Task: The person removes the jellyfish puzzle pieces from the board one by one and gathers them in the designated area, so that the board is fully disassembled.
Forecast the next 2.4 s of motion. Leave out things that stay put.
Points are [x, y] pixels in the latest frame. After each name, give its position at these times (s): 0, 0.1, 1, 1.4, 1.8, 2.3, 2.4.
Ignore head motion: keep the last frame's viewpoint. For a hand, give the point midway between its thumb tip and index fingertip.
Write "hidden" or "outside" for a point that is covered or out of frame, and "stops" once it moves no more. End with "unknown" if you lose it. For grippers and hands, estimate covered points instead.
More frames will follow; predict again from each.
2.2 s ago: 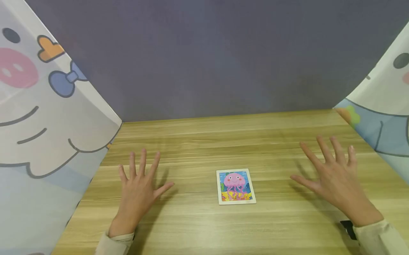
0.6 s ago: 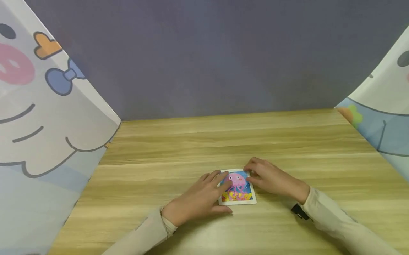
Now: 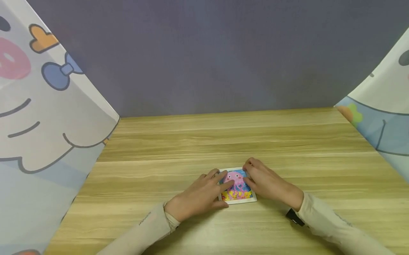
blue and pink corner puzzle piece: [242, 174] [242, 175] [242, 175] [243, 174] [246, 170] [256, 163] [258, 161]
right hand: [246, 178] [246, 178] [244, 175] [247, 174] [250, 170] [260, 163] [262, 161]

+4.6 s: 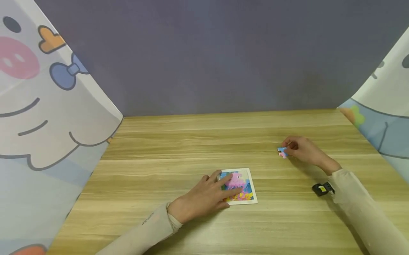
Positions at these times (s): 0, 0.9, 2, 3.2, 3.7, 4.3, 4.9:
right hand: [286, 151] [286, 152] [253, 163] [237, 177] stops

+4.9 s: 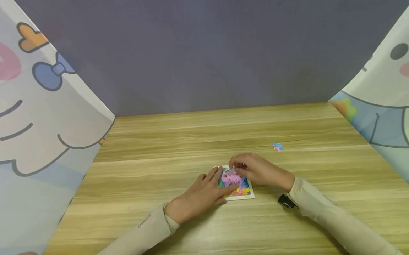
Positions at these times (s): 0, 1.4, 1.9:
pink puzzle piece with jellyfish eyes: [231, 172] [231, 169] [243, 153]
right hand: [234, 173] [236, 169] [248, 152]

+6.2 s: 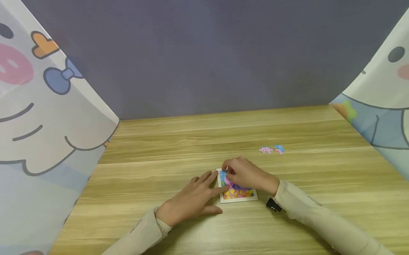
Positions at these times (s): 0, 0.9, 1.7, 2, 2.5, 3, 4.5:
mostly blue corner puzzle piece: [223, 174] [223, 175] [225, 175] [224, 174] [228, 169] [232, 161] [251, 150]
right hand: [225, 176] [226, 175] [226, 175] [226, 174] [229, 169] [234, 161] [253, 148]

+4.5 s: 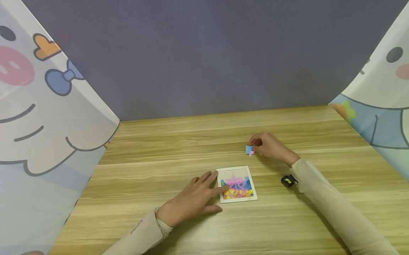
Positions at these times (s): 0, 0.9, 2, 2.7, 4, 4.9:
pink and dark blue edge puzzle piece: [246, 184] [246, 184] [246, 184] [249, 180] [260, 170] [280, 161]
right hand: [252, 148] [253, 149] [246, 185] [248, 186] [261, 172] [283, 162]

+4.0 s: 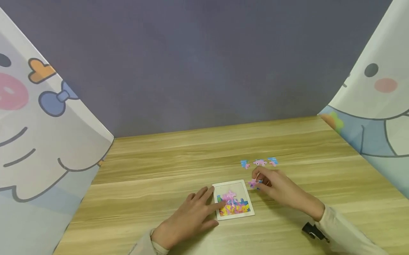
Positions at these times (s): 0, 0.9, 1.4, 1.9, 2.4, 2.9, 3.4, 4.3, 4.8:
pink and dark blue edge puzzle piece: [255, 183] [275, 174] [277, 172] stops
right hand: [256, 186] [278, 175] [279, 174] [279, 175] [279, 176] [280, 174] [271, 171] [236, 182] [232, 197]

